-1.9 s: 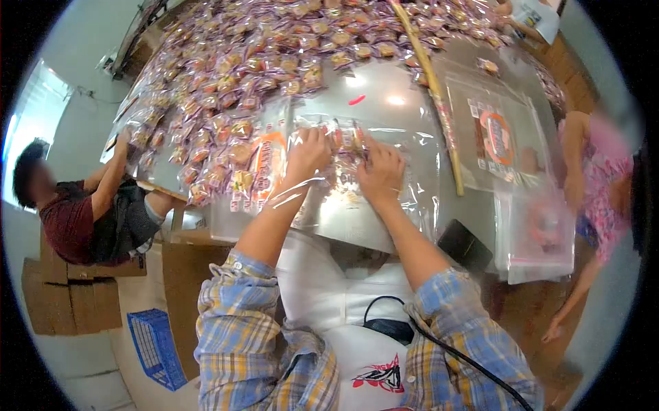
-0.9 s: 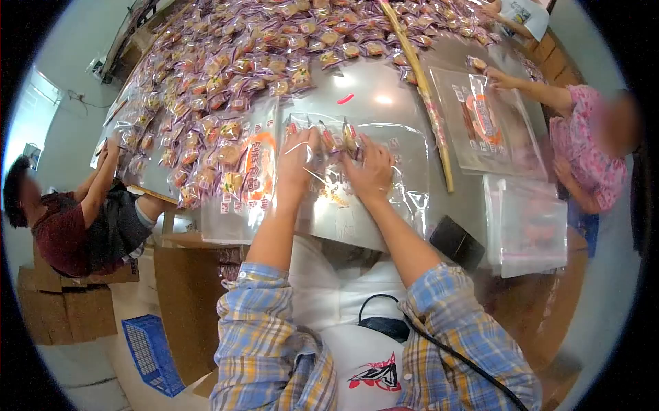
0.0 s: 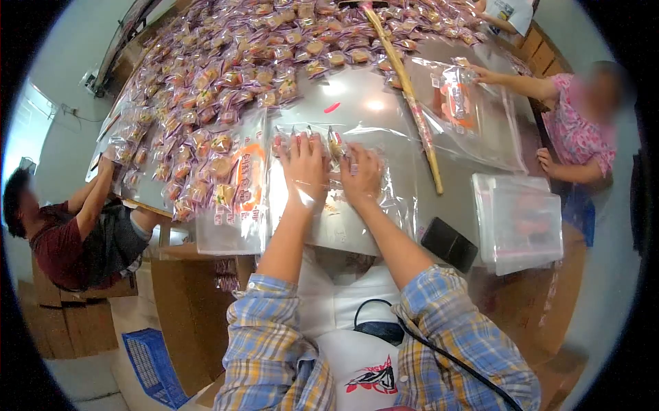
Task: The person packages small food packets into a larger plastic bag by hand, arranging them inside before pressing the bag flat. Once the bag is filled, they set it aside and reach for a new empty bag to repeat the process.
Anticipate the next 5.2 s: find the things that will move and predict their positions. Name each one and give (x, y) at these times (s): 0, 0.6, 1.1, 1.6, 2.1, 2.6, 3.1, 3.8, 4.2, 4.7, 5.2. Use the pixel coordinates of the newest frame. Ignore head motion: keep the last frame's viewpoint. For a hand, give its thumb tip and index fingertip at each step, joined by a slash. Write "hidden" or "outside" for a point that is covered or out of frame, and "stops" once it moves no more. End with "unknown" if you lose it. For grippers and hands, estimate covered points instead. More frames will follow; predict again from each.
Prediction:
clear printed plastic bag: (345, 191) (346, 190) (344, 190) (344, 191) (344, 191) (342, 188) (342, 187) (339, 190) (336, 189) (332, 192) (331, 190)
row of wrapped pastry packets: (312, 146) (314, 147) (311, 150) (311, 151) (314, 154) (312, 154) (314, 157) (313, 153) (307, 155) (302, 158) (299, 159)
left hand: (325, 160)/(315, 132) (333, 154)/(329, 133) (332, 156)/(328, 138) (343, 174)/(335, 146) (346, 160)/(335, 146) (349, 156)/(346, 140) (339, 148)/(337, 136) (337, 187)/(335, 161) (335, 204)/(322, 182) (337, 212)/(325, 193) (335, 211)/(324, 188)
right hand: (342, 160)/(351, 145) (342, 173)/(355, 144) (354, 155)/(371, 150) (357, 153)/(362, 150) (351, 162)/(354, 146) (343, 169)/(351, 140) (342, 174)/(357, 142) (340, 165)/(349, 140) (339, 158)/(338, 128) (339, 159)/(331, 142) (323, 168)/(308, 145)

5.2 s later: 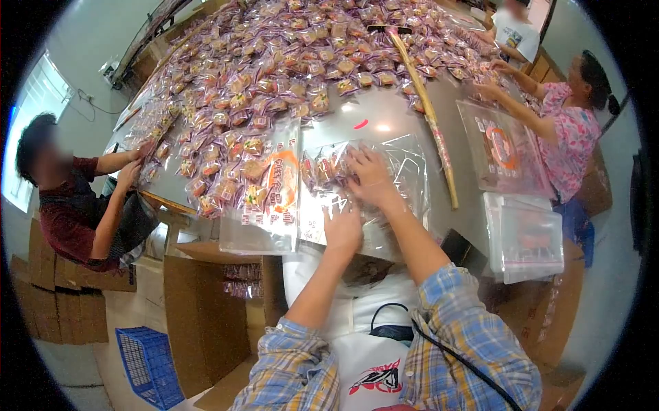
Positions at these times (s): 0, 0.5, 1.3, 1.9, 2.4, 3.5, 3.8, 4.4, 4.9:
row of wrapped pastry packets: (336, 167) (337, 166) (338, 167) (338, 168) (346, 166) (351, 170) (350, 168) (342, 164) (345, 167)
left hand: (362, 219)/(352, 197) (362, 219)/(354, 198) (361, 214)/(355, 198) (360, 218)/(351, 192) (346, 212)/(315, 186) (379, 174)/(383, 155) (378, 166)/(377, 154) (370, 174)/(366, 149) (324, 180)/(325, 160)
right hand: (355, 178)/(345, 155) (359, 178)/(359, 149) (360, 185)/(358, 159) (341, 178)/(352, 157) (378, 197)/(394, 167) (384, 168)/(388, 165) (393, 164)/(395, 154) (369, 175)/(374, 143) (374, 185)/(378, 159)

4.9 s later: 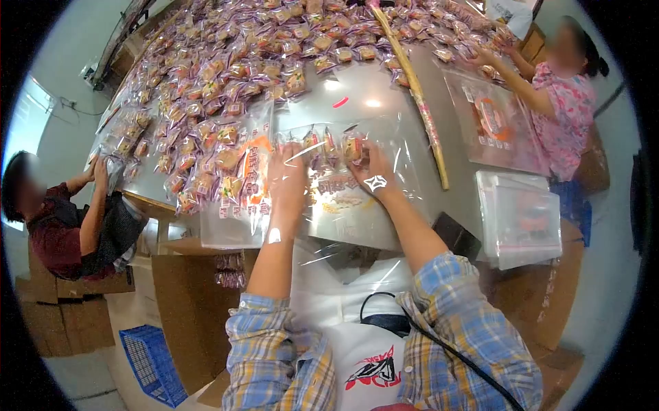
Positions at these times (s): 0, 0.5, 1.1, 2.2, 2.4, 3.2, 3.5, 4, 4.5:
clear printed plastic bag: (345, 187) (347, 187) (351, 186) (345, 184) (336, 183) (322, 177) (326, 176) (334, 180) (339, 179)
row of wrapped pastry packets: (321, 150) (321, 152) (319, 152) (309, 149) stops
handful of purple-wrapped pastries: (334, 60) (334, 60) (334, 60) (334, 60) (334, 60) (299, 77) (309, 81) (325, 75) (383, 181)
left hand: (300, 166)/(299, 145) (312, 162)/(314, 138) (330, 161)/(330, 133) (348, 156)/(340, 137) (348, 157)/(339, 137) (346, 156)/(342, 139) (348, 156)/(343, 135) (348, 155)/(342, 136) (343, 158)/(341, 140)
right hand: (356, 167)/(358, 139) (354, 163)/(355, 141) (351, 168)/(349, 139) (326, 76)/(326, 49) (311, 95)/(297, 58) (291, 96)/(282, 64) (306, 99)/(289, 69) (317, 83)/(305, 55) (382, 209)/(388, 130)

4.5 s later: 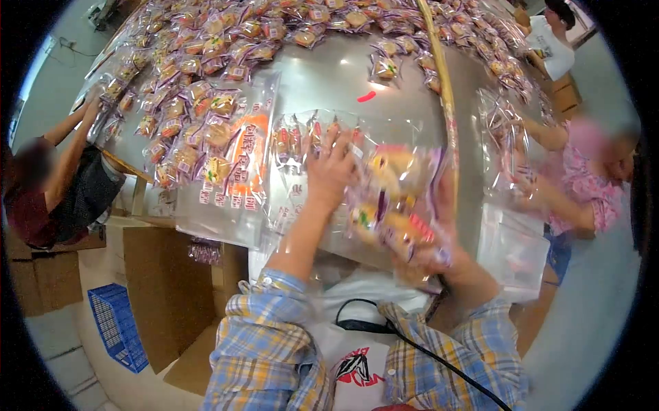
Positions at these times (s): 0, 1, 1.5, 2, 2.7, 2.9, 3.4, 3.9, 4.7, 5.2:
clear printed plastic bag: (345, 183) (351, 193) (354, 197) (352, 194) (349, 192) (348, 191) (347, 192) (347, 194) (344, 193) (339, 190)
handful of purple-wrapped pastries: (397, 203) (385, 236) (388, 203) (378, 203) (378, 197) (377, 198) (375, 201) (375, 204) (378, 203) (376, 198)
right hand: (400, 255)/(428, 160) (381, 274)/(362, 236) (375, 222)/(386, 187) (375, 197)/(384, 164) (385, 146)/(396, 133) (382, 147)/(389, 142) (374, 171)/(385, 153) (375, 168)/(364, 153) (378, 151)/(401, 138) (370, 156)/(380, 138)

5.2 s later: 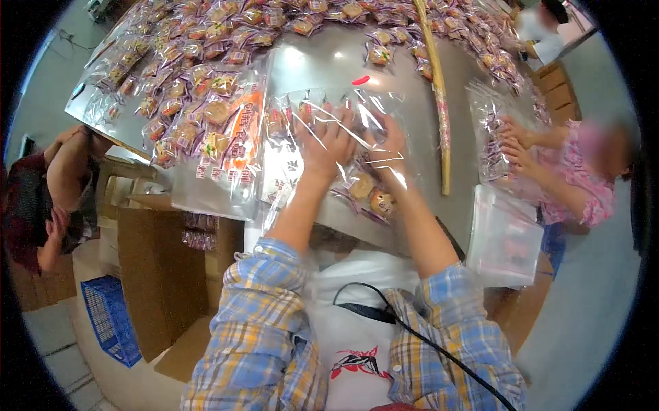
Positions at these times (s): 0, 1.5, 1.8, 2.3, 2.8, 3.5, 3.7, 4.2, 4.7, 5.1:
row of wrapped pastry packets: (307, 119) (314, 118) (316, 120) (318, 118) (318, 119) (319, 119) (318, 118) (321, 119) (326, 119) (329, 121)
handful of purple-wrapped pastries: (370, 177) (368, 182) (366, 182) (367, 184) (367, 183) (361, 192) (360, 191) (364, 202) stops
left hand: (350, 137)/(350, 113) (355, 134)/(363, 117) (356, 134)/(359, 117) (357, 133)/(357, 125) (354, 136)/(356, 126) (358, 136)/(359, 125) (357, 135)/(358, 124) (359, 137)/(362, 126) (362, 135)/(365, 116) (349, 135)/(354, 108)
right hand: (364, 132)/(373, 116) (377, 154)/(401, 141) (370, 144)/(399, 129) (368, 156)/(388, 132) (357, 156)/(391, 131) (371, 168)/(379, 139) (377, 165)/(386, 139) (378, 140)/(404, 123) (365, 138)/(393, 109) (367, 131)/(377, 112)

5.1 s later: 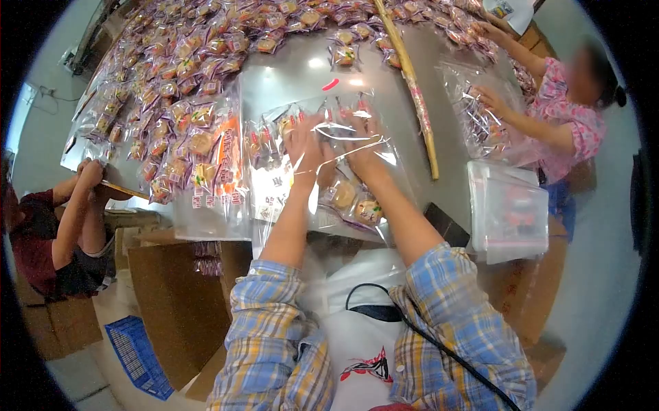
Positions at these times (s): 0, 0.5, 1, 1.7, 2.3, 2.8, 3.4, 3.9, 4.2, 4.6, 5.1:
handful of purple-wrapped pastries: (355, 202) (355, 202) (355, 202) (355, 202) (355, 202) (355, 202) (355, 202) (354, 199) (360, 174) (350, 179) (354, 165)
left hand: (325, 141)/(322, 114) (294, 140)/(298, 120) (305, 140)/(304, 118) (334, 152)/(340, 125) (337, 135)/(344, 115) (338, 140)/(346, 115) (346, 128)/(356, 108) (349, 127)/(355, 113) (346, 126)/(356, 113) (345, 133)/(354, 116) (348, 133)/(352, 117)
right hand: (343, 132)/(347, 112) (344, 134)/(350, 112) (343, 134)/(354, 110) (345, 139)/(350, 110) (345, 138)/(354, 109) (348, 137)/(362, 107) (357, 138)/(360, 111) (362, 217)/(366, 179) (366, 175)/(384, 136) (360, 153)/(367, 134) (363, 158)/(371, 135)

